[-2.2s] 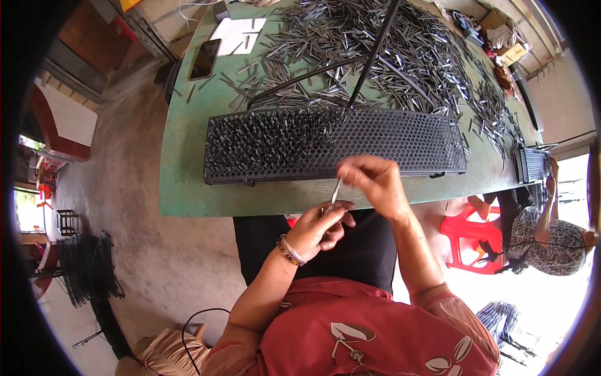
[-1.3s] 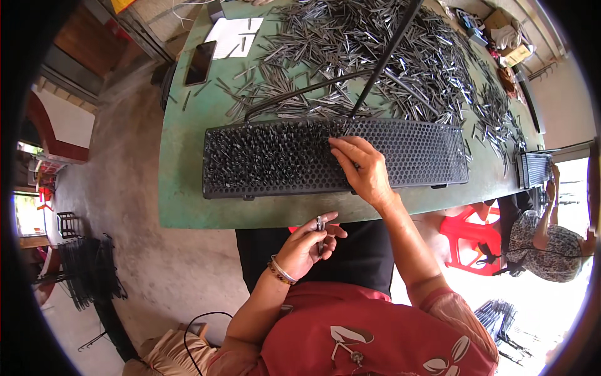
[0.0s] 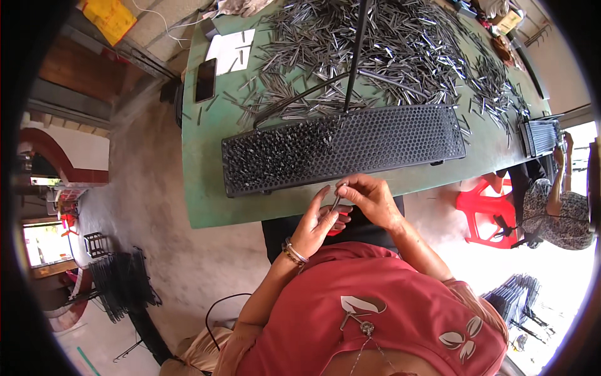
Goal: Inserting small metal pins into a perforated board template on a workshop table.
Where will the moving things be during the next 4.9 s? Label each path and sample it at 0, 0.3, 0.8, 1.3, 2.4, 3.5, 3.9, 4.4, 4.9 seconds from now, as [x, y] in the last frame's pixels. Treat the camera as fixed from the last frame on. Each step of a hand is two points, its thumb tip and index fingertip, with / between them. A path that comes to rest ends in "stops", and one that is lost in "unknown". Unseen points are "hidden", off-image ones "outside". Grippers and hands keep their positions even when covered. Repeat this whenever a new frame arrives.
metal pin: [336, 200] [335, 159] hidden hidden hidden hidden hidden hidden hidden
left hand: [335, 212]/[328, 186] [317, 208]/[319, 192] [213, 197]/[206, 190] [217, 193]/[206, 187] [217, 193]/[206, 187] [216, 180]/[216, 176] [198, 181]/[208, 178] [225, 98]/[227, 97] [362, 54]/[366, 29]
right hand: [343, 191]/[339, 188] [339, 156]/[335, 150] [319, 152]/[317, 145] [324, 154]/[320, 145] [322, 161]/[318, 153] [463, 133]/[459, 137] [450, 134]/[442, 140] [464, 153]/[458, 154] [457, 157]/[454, 160]

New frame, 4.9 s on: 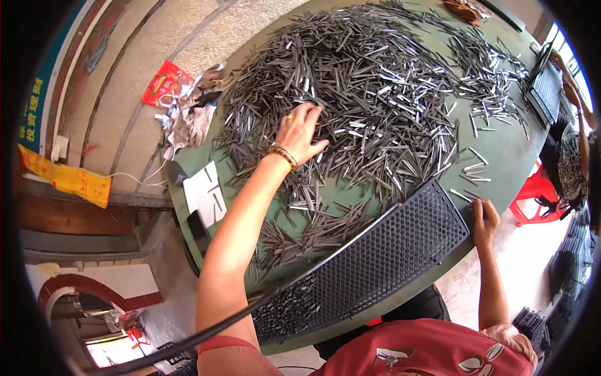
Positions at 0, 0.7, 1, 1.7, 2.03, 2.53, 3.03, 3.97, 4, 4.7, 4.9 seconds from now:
left hand: [326, 144]/[314, 109] [399, 180]/[421, 162] [392, 189]/[405, 173] [291, 205]/[294, 194] [321, 184]/[293, 210] [337, 193]/[296, 183] [322, 206]/[277, 201] [311, 206]/[280, 189] [310, 208]/[276, 189] [314, 246]/[324, 215] [314, 231]/[320, 209]

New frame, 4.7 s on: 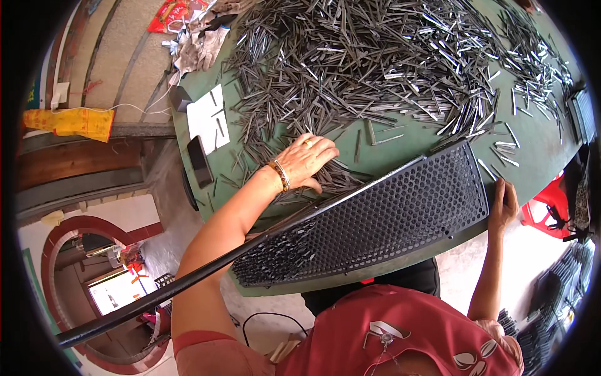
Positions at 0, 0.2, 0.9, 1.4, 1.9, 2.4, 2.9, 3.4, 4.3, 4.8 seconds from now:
large handful of metal pins: hidden hidden [322, 137] [267, 122] [223, 122] [233, 124] [195, 129] [261, 266] [353, 271] [346, 275]
left hand: [320, 187]/[336, 154] [322, 171]/[332, 146] [318, 150]/[321, 131] [254, 100]/[260, 101] [226, 111]/[228, 114] [241, 119]/[237, 119] [195, 115]/[198, 121] [261, 252]/[271, 257] [363, 266]/[366, 269] [352, 269]/[358, 273]
right hand: [500, 182]/[498, 185] [501, 182]/[499, 186] [500, 182]/[498, 184] [502, 182]/[500, 184] [503, 182]/[500, 183] [504, 182]/[501, 182] [503, 174]/[499, 176] [320, 299]/[311, 272] [332, 210]/[327, 204] [317, 206]/[309, 202]

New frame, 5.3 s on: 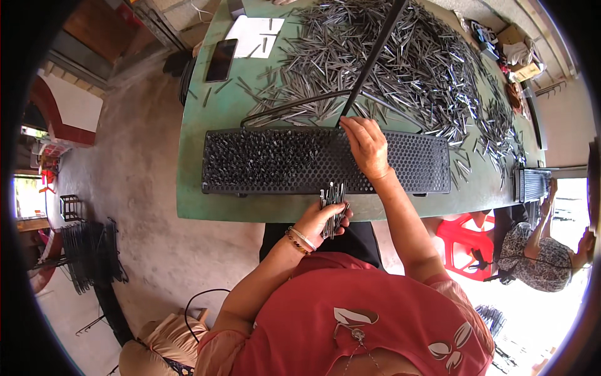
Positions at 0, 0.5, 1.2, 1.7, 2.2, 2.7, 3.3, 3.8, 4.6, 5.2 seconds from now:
metal pin: hidden hidden [347, 182] [332, 138] hidden hidden hidden hidden hidden hidden
right hand: [346, 128]/[346, 118] [342, 135]/[337, 125] [350, 166]/[348, 163] [340, 132]/[341, 125] [335, 141]/[334, 132] [339, 140]/[339, 131] [336, 146]/[334, 137] [339, 139]/[339, 131] [335, 143]/[335, 135] [333, 139]/[334, 128]

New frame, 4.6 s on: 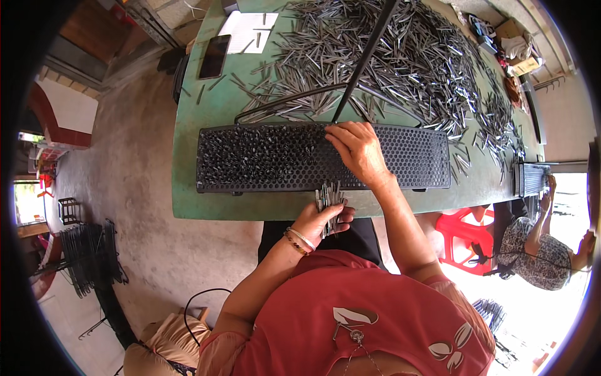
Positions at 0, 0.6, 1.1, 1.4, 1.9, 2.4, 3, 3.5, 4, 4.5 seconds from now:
large handful of metal pins: [330, 207] [327, 204] [325, 202] [323, 192] [329, 196] [331, 198] [331, 199] [330, 200] [334, 197] [328, 197]
metal pin: hidden hidden hidden [335, 183] [347, 132] [335, 127] hidden hidden hidden hidden
metal pin: hidden hidden hidden hidden hidden hidden hidden hidden [340, 180] [348, 145]
left hand: [340, 205]/[346, 202] [337, 202]/[343, 201] [334, 200]/[341, 198] [333, 191]/[340, 189] [340, 192]/[346, 192] [341, 196]/[348, 195] [341, 197]/[348, 198] [340, 199]/[348, 196] [344, 196]/[351, 192] [340, 197]/[347, 195]
right hand: [332, 138]/[331, 129] [330, 134]/[330, 122] [326, 144]/[325, 131] [338, 183]/[339, 178] [356, 129]/[358, 123] [341, 130]/[343, 122] [339, 133]/[339, 123] [342, 138]/[339, 127] [343, 171]/[341, 173] [355, 128]/[354, 126]

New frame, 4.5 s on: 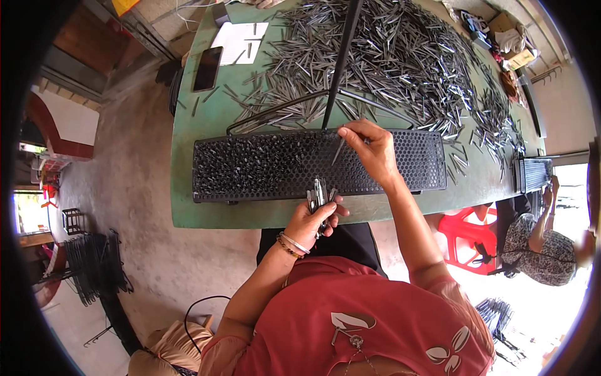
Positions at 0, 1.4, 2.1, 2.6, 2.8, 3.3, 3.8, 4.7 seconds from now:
large handful of metal pins: [320, 204] [318, 206] [328, 211] [333, 209] [334, 209] [331, 209] [332, 206] [327, 196]
left hand: [332, 203]/[340, 201] [330, 205]/[338, 203] [338, 210]/[347, 208] [343, 210]/[350, 208] [344, 209]/[352, 207] [343, 209]/[351, 206] [342, 209]/[350, 204] [339, 194]/[344, 187]
right hand: [344, 134]/[344, 132] [329, 144]/[327, 135] [347, 164]/[340, 155] [353, 129]/[350, 119] [347, 122]/[344, 111] [338, 134]/[334, 124] [337, 135]/[334, 127] [347, 184]/[346, 180]

